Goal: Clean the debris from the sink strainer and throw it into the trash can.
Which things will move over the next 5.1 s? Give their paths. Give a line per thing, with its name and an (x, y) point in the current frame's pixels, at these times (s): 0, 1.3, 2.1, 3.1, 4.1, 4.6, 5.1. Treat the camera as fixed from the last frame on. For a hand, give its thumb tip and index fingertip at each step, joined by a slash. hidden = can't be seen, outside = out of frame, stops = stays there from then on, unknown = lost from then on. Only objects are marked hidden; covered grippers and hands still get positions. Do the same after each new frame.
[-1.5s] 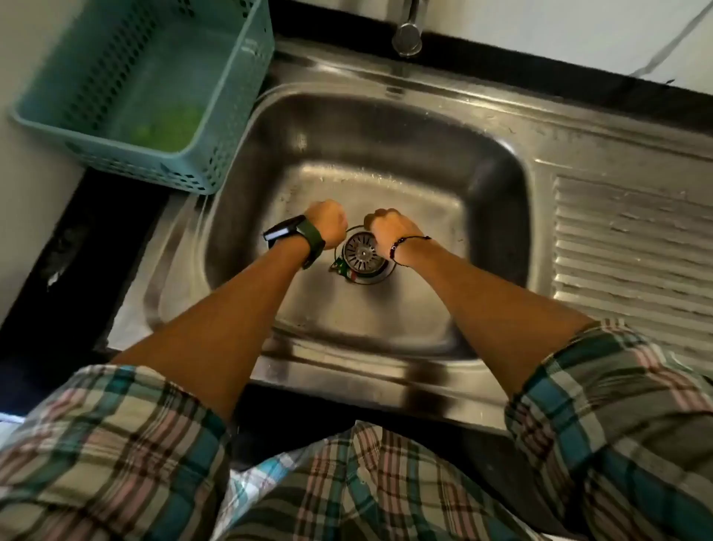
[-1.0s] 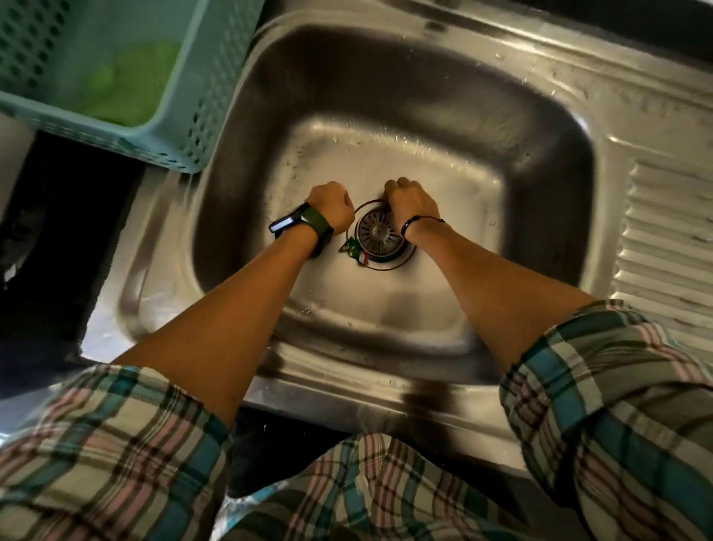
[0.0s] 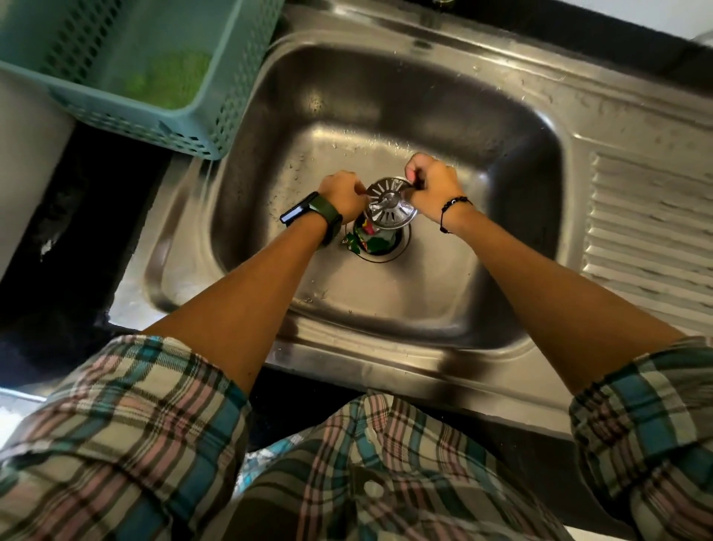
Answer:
round metal sink strainer: (390, 203) (493, 142) (648, 261) hidden (629, 270) stops
green wrapper scraps: (369, 239) (369, 239) (369, 239) (369, 239) (356, 235) (385, 184) (373, 180)
left hand: (367, 195)/(364, 195) (445, 140)/(453, 131) (582, 253)/(625, 234) (432, 206)/(462, 196) (324, 196)/(347, 188) (374, 182)/(381, 176) (375, 158)/(387, 161)
right hand: (408, 196)/(407, 184) (557, 117)/(539, 146) (661, 305)/(670, 304) (567, 212)/(555, 196) (357, 231)/(360, 229) (382, 186)/(366, 177) (383, 167)/(377, 163)

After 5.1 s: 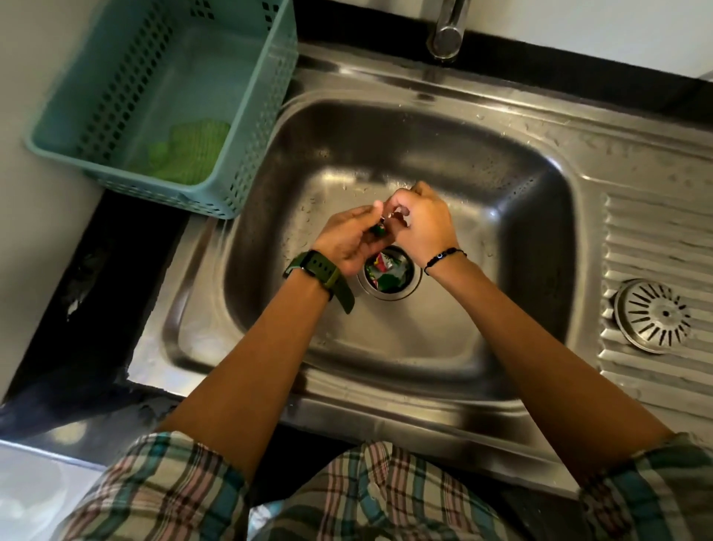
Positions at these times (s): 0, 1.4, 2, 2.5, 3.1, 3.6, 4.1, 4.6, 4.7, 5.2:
green wrapper scraps: (382, 226) (385, 239) (351, 232) (348, 241) (372, 244) (357, 253) (367, 252) (387, 237) (384, 236) (358, 259)
left hand: (383, 207)/(395, 208) (376, 254)/(387, 239) (348, 233)/(346, 229) (343, 242)/(343, 237) (369, 229)/(377, 234) (345, 250)/(342, 245) (358, 246)/(360, 243) (383, 230)/(386, 230) (374, 230)/(376, 230) (362, 251)/(364, 248)
right hand: (391, 214)/(386, 210) (393, 233)/(394, 237) (401, 231)/(385, 231) (399, 250)/(393, 248) (378, 239)/(372, 240) (402, 287)/(386, 278) (403, 239)/(403, 231) (393, 236)/(394, 220) (399, 231)/(398, 214) (360, 240)/(363, 224)

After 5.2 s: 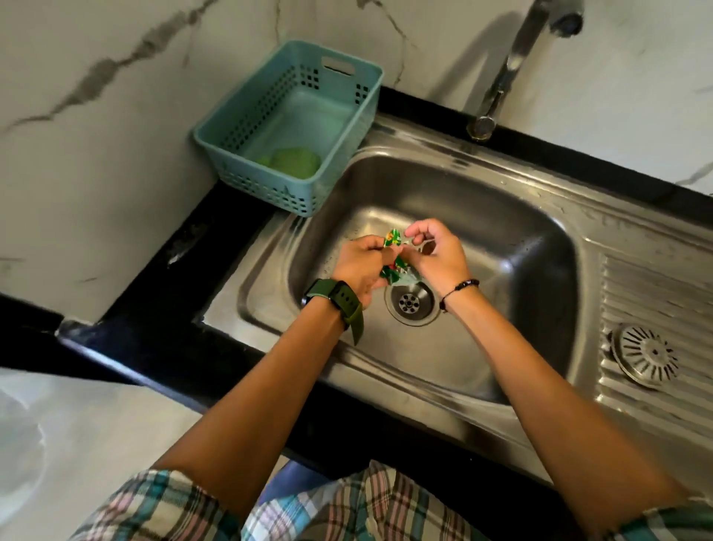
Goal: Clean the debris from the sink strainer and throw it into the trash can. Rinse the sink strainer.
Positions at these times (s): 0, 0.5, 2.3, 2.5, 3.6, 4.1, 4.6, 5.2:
round metal sink strainer: (645, 355) (645, 355) (645, 355) (645, 355) (645, 355) (645, 355) (609, 323) (511, 193)
green wrapper scraps: (396, 257) (135, 455) outside outside hidden hidden hidden hidden
left hand: (398, 254)/(401, 249) (141, 457)/(92, 406) outside outside (357, 270)/(370, 216) (568, 308)/(613, 283) (570, 299)/(597, 290) (493, 198)/(504, 194)
right hand: (396, 247)/(401, 233) (148, 438)/(134, 407) outside outside (465, 246)/(435, 228) (702, 331)/(692, 305) (583, 339)/(634, 316) (535, 164)/(517, 185)

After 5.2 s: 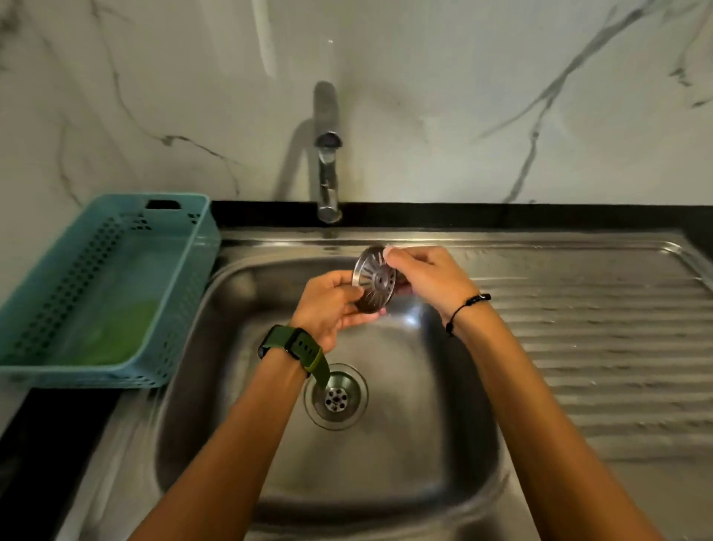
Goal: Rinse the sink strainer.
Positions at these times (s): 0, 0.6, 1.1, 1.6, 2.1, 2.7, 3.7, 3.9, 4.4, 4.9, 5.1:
round metal sink strainer: (374, 279) (317, 284) (312, 281) (329, 280) (322, 282) (318, 270) (307, 292) (311, 294) (300, 306) (311, 284) (306, 286)
left hand: (362, 286)/(371, 280) (316, 293)/(321, 282) (314, 289)/(317, 278) (329, 288)/(332, 278) (327, 283)/(326, 276) (328, 252)/(348, 259) (305, 279)/(312, 273) (307, 282)/(317, 273) (311, 277)/(322, 269) (324, 255)/(336, 238) (315, 252)/(333, 242)
right hand: (381, 249)/(376, 270) (324, 185)/(321, 187) (317, 177)/(320, 190) (305, 187)/(308, 199) (329, 248)/(311, 253) (333, 305)/(308, 272) (321, 253)/(308, 262) (326, 231)/(313, 239) (299, 230)/(303, 244) (326, 223)/(312, 236) (320, 212)/(307, 235)

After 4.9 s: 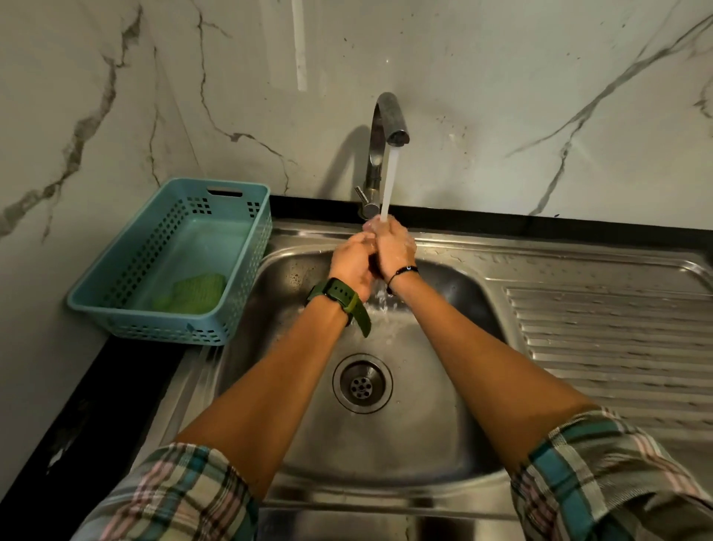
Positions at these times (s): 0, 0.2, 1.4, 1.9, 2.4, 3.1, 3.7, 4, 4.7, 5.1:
round metal sink strainer: (375, 259) (373, 258) (378, 245) (369, 243) (369, 259) (375, 312) (331, 352) (313, 369) (360, 381) (364, 382)
left hand: (375, 243)/(386, 230) (368, 240)/(383, 233) (379, 218)/(397, 223) (349, 241)/(361, 225) (346, 237)/(382, 236) (373, 287)/(378, 296) unknown
right hand: (377, 217)/(362, 229) (373, 206)/(359, 226) (375, 212)/(372, 219) (392, 224)/(373, 225) (382, 258)/(367, 251) (362, 263)/(362, 282) unknown

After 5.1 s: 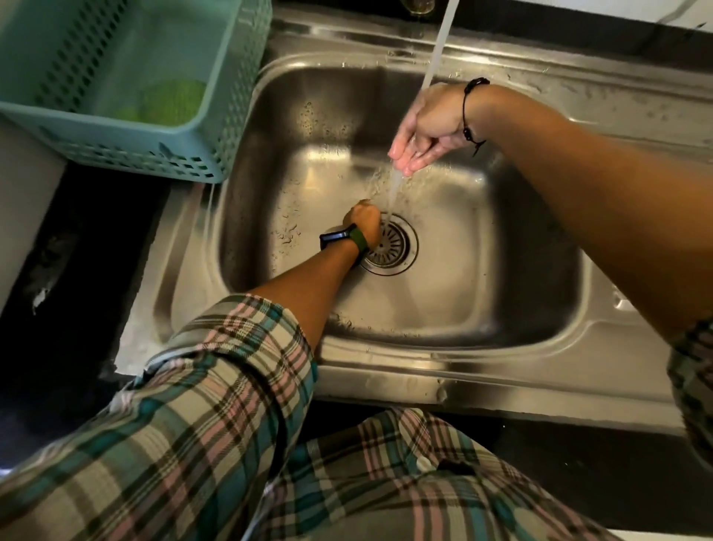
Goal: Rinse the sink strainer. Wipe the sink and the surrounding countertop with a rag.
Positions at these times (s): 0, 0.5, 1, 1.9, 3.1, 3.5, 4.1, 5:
chrome faucet handle: (419, 4) (419, 4) (419, 4) outside stops
green rag: (165, 101) (165, 101) (165, 101) (165, 101) (141, 100) outside (327, 115) (246, 353)
left hand: (377, 224)/(374, 219) (375, 205)/(385, 212) (419, 110)/(422, 126) outside (160, 154)/(169, 102) (161, 162)/(175, 114) (288, 143)/(265, 112) (167, 340)/(168, 307)
right hand: (422, 151)/(395, 159) (417, 146)/(393, 153) (414, 59)/(404, 77) (428, 35)/(412, 42) (157, 105)/(172, 91) outside outside (257, 381)/(224, 337)

